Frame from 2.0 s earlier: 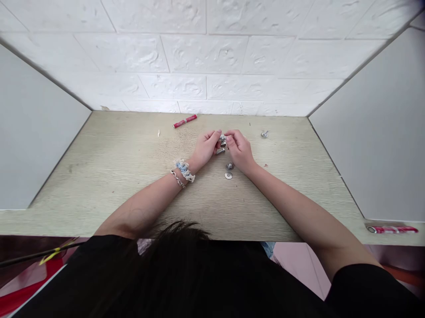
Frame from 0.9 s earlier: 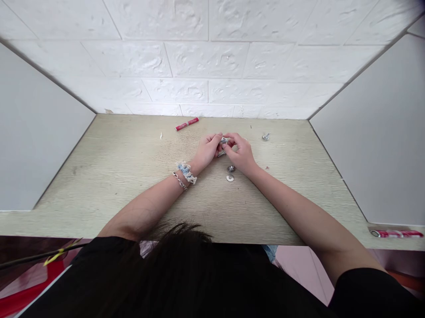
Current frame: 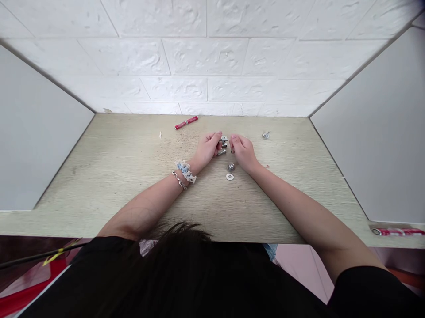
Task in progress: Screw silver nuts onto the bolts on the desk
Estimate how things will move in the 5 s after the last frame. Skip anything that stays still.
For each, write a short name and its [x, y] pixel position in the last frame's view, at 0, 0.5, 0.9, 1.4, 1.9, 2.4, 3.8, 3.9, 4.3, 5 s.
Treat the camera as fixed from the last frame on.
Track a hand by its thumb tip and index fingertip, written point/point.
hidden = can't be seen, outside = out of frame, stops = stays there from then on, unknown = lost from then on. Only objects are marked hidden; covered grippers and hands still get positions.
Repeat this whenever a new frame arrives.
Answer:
right hand: [230, 133]/[232, 148] [226, 137]/[225, 148] [223, 144]/[220, 139] [222, 144]/[223, 139] [223, 143]/[223, 140] [223, 142]/[221, 144] [224, 140]/[222, 147] [225, 139]/[223, 146] [226, 137]/[225, 148] [221, 144]/[222, 138]

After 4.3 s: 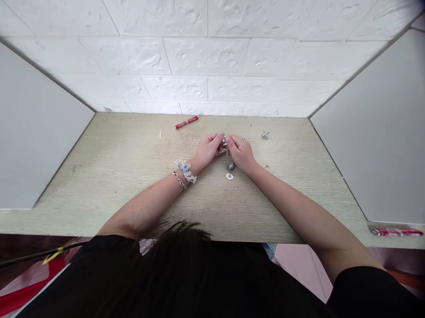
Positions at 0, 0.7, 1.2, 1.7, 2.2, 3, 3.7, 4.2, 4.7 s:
right hand: [226, 137]/[225, 148] [221, 144]/[222, 138] [223, 142]/[221, 144] [224, 141]/[223, 139] [224, 142]/[221, 142] [222, 142]/[223, 142] [223, 142]/[222, 144] [222, 141]/[224, 139] [223, 142]/[223, 143]

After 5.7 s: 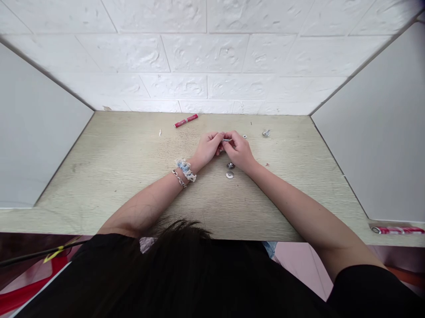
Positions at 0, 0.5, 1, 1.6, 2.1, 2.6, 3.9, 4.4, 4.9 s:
silver bolt with washer and nut: [226, 140] [225, 138] [226, 140] [225, 139] [225, 139] [226, 139] [248, 132] [252, 134] [252, 134]
left hand: [224, 132]/[222, 146] [225, 132]/[222, 147] [224, 132]/[221, 147] [223, 132]/[221, 146] [225, 133]/[222, 147] [228, 134]/[221, 148] [205, 117]/[204, 139] [226, 141]/[227, 137] [226, 141]/[224, 139]
right hand: [223, 141]/[222, 141] [223, 141]/[223, 139] [225, 144]/[221, 142] [221, 143]/[220, 140] [222, 141]/[220, 142] [223, 143]/[222, 144] [241, 134]/[244, 130] [249, 137]/[247, 135] [250, 137]/[248, 134]

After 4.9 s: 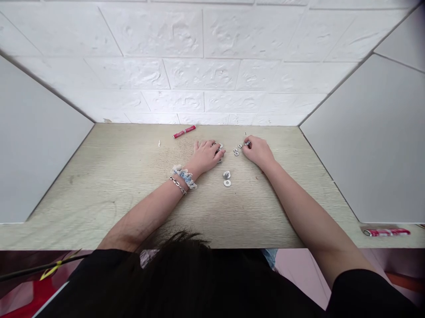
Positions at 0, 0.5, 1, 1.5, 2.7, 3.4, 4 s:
silver bolt: [220, 162] [220, 162] [217, 163] [232, 137] [219, 136] [214, 142] [216, 148]
left hand: [223, 151]/[221, 149] [222, 145]/[219, 155] [180, 128]/[202, 132] [190, 131]/[197, 136] [226, 145]/[219, 153] [220, 143]/[220, 146] [220, 149]/[218, 152]
right hand: [246, 147]/[243, 144] [247, 145]/[246, 142] [218, 162]/[218, 161] [230, 140]/[232, 137] [217, 122]/[221, 131] [215, 134]/[215, 141] [216, 143]/[219, 146]

